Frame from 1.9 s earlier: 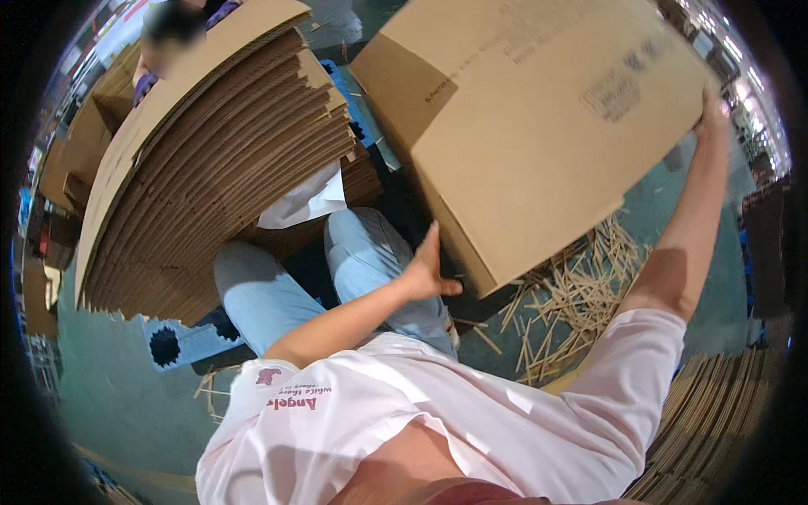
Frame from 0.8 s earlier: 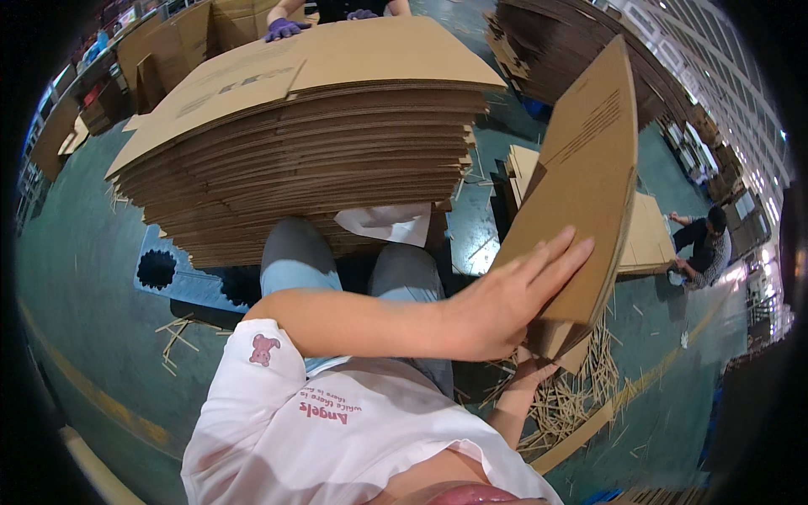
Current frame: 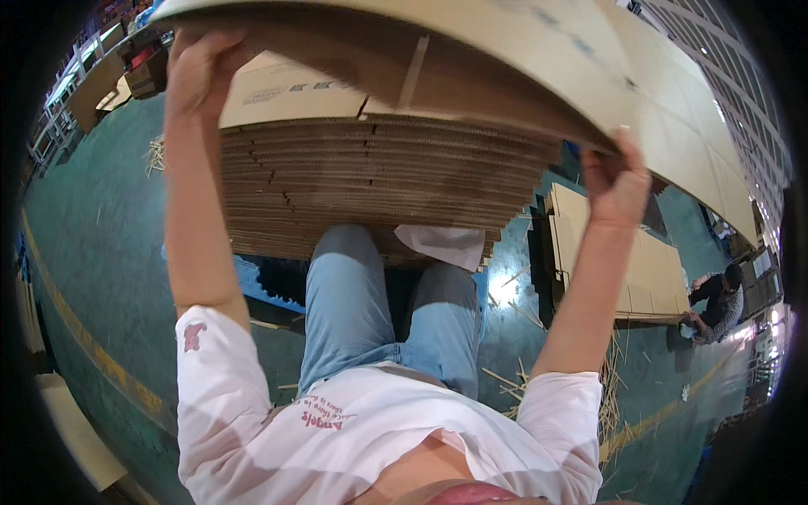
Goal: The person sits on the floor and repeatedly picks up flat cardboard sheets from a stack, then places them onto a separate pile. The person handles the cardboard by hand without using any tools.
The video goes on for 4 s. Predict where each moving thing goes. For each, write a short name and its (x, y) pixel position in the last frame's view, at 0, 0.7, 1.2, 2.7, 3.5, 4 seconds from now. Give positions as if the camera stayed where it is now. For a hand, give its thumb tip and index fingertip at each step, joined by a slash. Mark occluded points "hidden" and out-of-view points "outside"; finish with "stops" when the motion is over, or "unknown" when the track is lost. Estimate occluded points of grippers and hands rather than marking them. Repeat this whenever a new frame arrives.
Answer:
flat printed cardboard box blank: (543, 63) (413, 118) (421, 112) (386, 124) (402, 129) (371, 72)
left hand: (231, 37)/(229, 11) (310, 161)/(334, 126) (375, 138)/(381, 127) (382, 145)/(394, 116) (364, 137)/(380, 117) (334, 121)/(340, 98)
right hand: (617, 132)/(617, 129) (422, 159)/(416, 158) (666, 171)/(662, 170) (546, 82)/(545, 94) (559, 108)/(554, 110) (538, 307)/(555, 302)

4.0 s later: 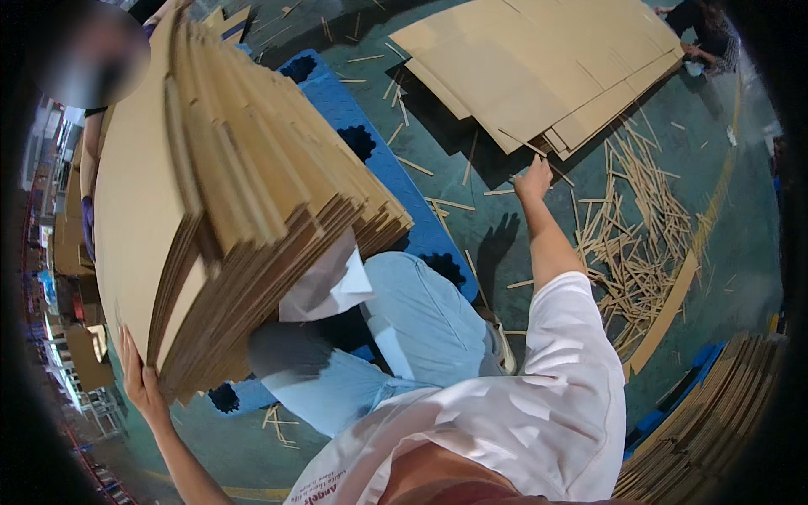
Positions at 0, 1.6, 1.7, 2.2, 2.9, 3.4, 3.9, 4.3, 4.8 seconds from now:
flat printed cardboard box blank: (537, 63) (566, 110) (554, 127) (540, 118) (608, 14) (156, 115) (171, 207) (145, 189) (202, 136)
left hand: (143, 360)/(126, 331) (531, 375)/(474, 313) (525, 396)/(484, 323) (554, 401)/(537, 352) outside (163, 449)/(136, 437) (150, 471)/(145, 484) (138, 385)/(130, 370) (147, 348)/(134, 336)

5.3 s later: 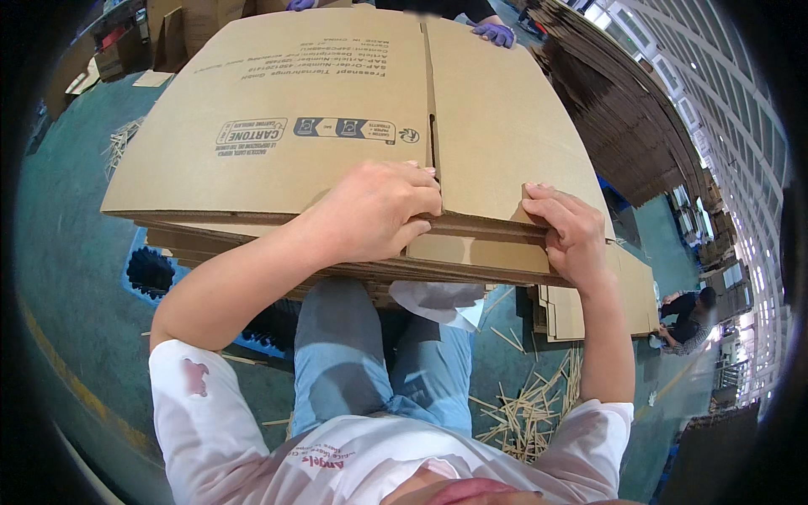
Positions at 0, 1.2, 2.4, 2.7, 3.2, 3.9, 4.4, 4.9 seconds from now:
flat printed cardboard box blank: (366, 126) (361, 149) (397, 139) (350, 76) stops
flat printed cardboard box blank: (625, 290) (625, 290) (625, 290) (625, 290) (599, 258) (638, 297) (635, 368) (647, 435)
left hand: (421, 223)/(423, 211) (430, 240)/(433, 209) (377, 219)/(399, 190) (352, 203)/(360, 169) (268, 218)/(255, 170) (485, 296)/(500, 262) (503, 390)/(501, 359) (535, 421)/(553, 391)
right hand: (554, 225)/(533, 204) (571, 116)/(573, 133) (593, 194)/(581, 189) (539, 320)/(545, 315) (506, 286)/(513, 278) (675, 322)/(664, 321) (582, 394)/(574, 388) (555, 422)/(545, 410)

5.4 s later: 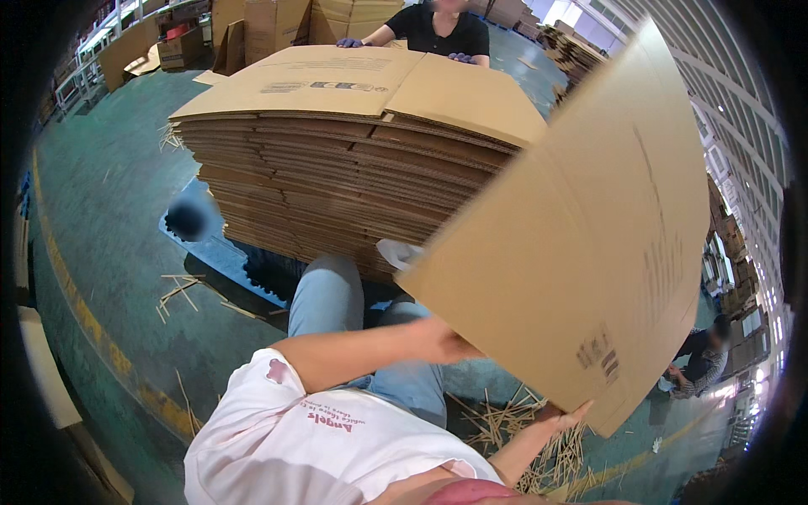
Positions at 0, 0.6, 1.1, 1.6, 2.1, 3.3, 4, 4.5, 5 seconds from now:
flat printed cardboard box blank: (581, 252) (385, 109) (403, 112) (403, 100) (369, 99) (359, 123) (373, 113) (406, 84) (406, 84)
left hand: (479, 357)/(498, 335) (195, 147)/(201, 139) (190, 135)/(186, 121) (373, 159)/(384, 144) (371, 167)/(374, 153) (384, 185)/(397, 149) (378, 174)/(394, 144) (369, 146)/(386, 124) (345, 133)/(347, 116)
right hand: (591, 400)/(587, 384) (430, 146)/(408, 149) (352, 127)/(327, 146) (612, 225)/(607, 218) (480, 166)/(456, 140) (549, 113)/(551, 126) (527, 118)/(536, 126) (503, 268)/(511, 251) (496, 362)/(503, 355)

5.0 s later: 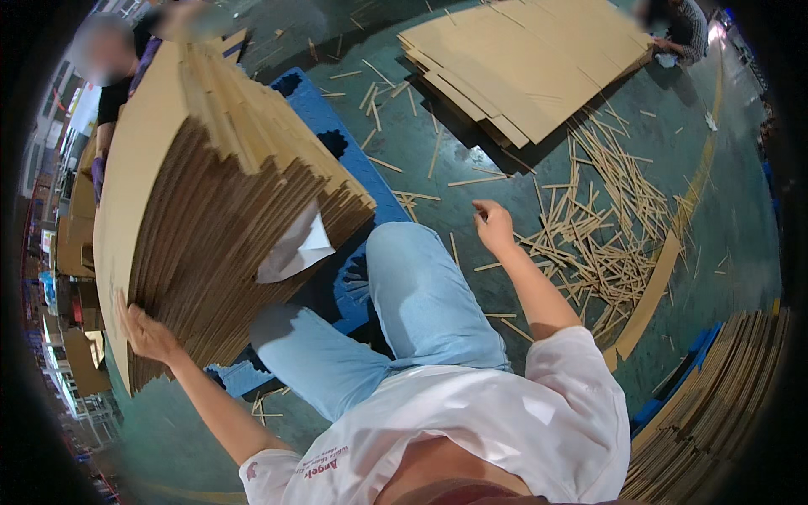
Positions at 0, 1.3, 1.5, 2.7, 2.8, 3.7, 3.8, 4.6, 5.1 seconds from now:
flat printed cardboard box blank: (530, 63) (492, 51) (491, 49) (471, 151) (469, 152) (520, 180) (513, 174) (513, 209) (217, 158)
left hand: (130, 306)/(121, 291) (122, 328)/(109, 318) (122, 316)/(110, 303) (455, 288)/(429, 249) (464, 301)/(431, 254) (456, 355)/(453, 317) (438, 365)/(434, 330) (416, 313)/(411, 275) (203, 403)/(179, 352)
right hand: (478, 215)/(477, 201) (476, 146)/(477, 133) (479, 140)/(478, 127) (581, 184)/(574, 185) (555, 210)/(548, 210) (566, 261)/(548, 247) (565, 261)/(550, 246) (556, 288)/(543, 275) (523, 227)/(500, 198)

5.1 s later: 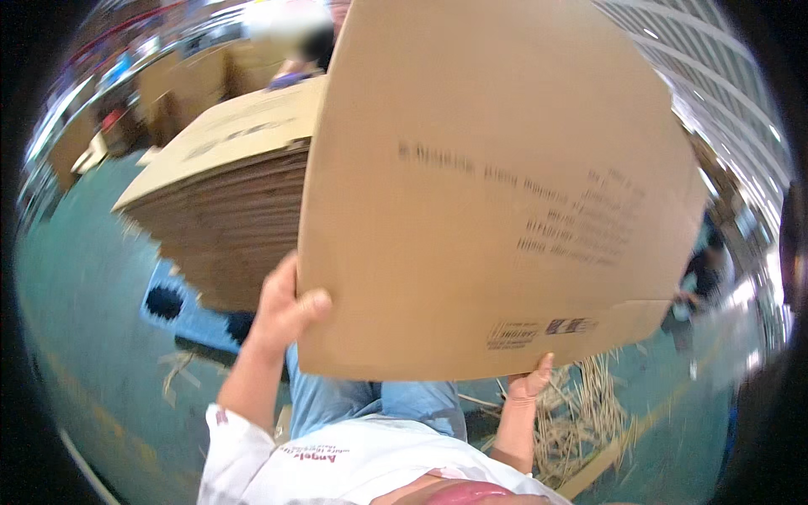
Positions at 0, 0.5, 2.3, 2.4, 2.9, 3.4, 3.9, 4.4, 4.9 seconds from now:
flat printed cardboard box blank: (492, 202) (361, 136) (305, 142) (309, 140) (317, 127) (357, 96) stops
flat printed cardboard box blank: (651, 273) (651, 273) (651, 273) (651, 273) (651, 273) (651, 273) (573, 265) (600, 244) (563, 291)
left hand: (333, 299)/(329, 252) (188, 178)/(187, 130) (317, 190)/(312, 177) (319, 187)/(312, 175) (310, 173)/(313, 147) (278, 164)/(277, 136) (219, 165)/(219, 161) (234, 162)/(233, 140) (274, 157)/(281, 133)
right hand: (548, 358)/(539, 338) (302, 212)/(293, 207) (389, 166)/(360, 148) (363, 167)/(340, 149) (347, 163)/(331, 149) (522, 293)/(527, 279) (544, 339)/(545, 345) (547, 296)/(543, 294) (607, 324)/(608, 320)

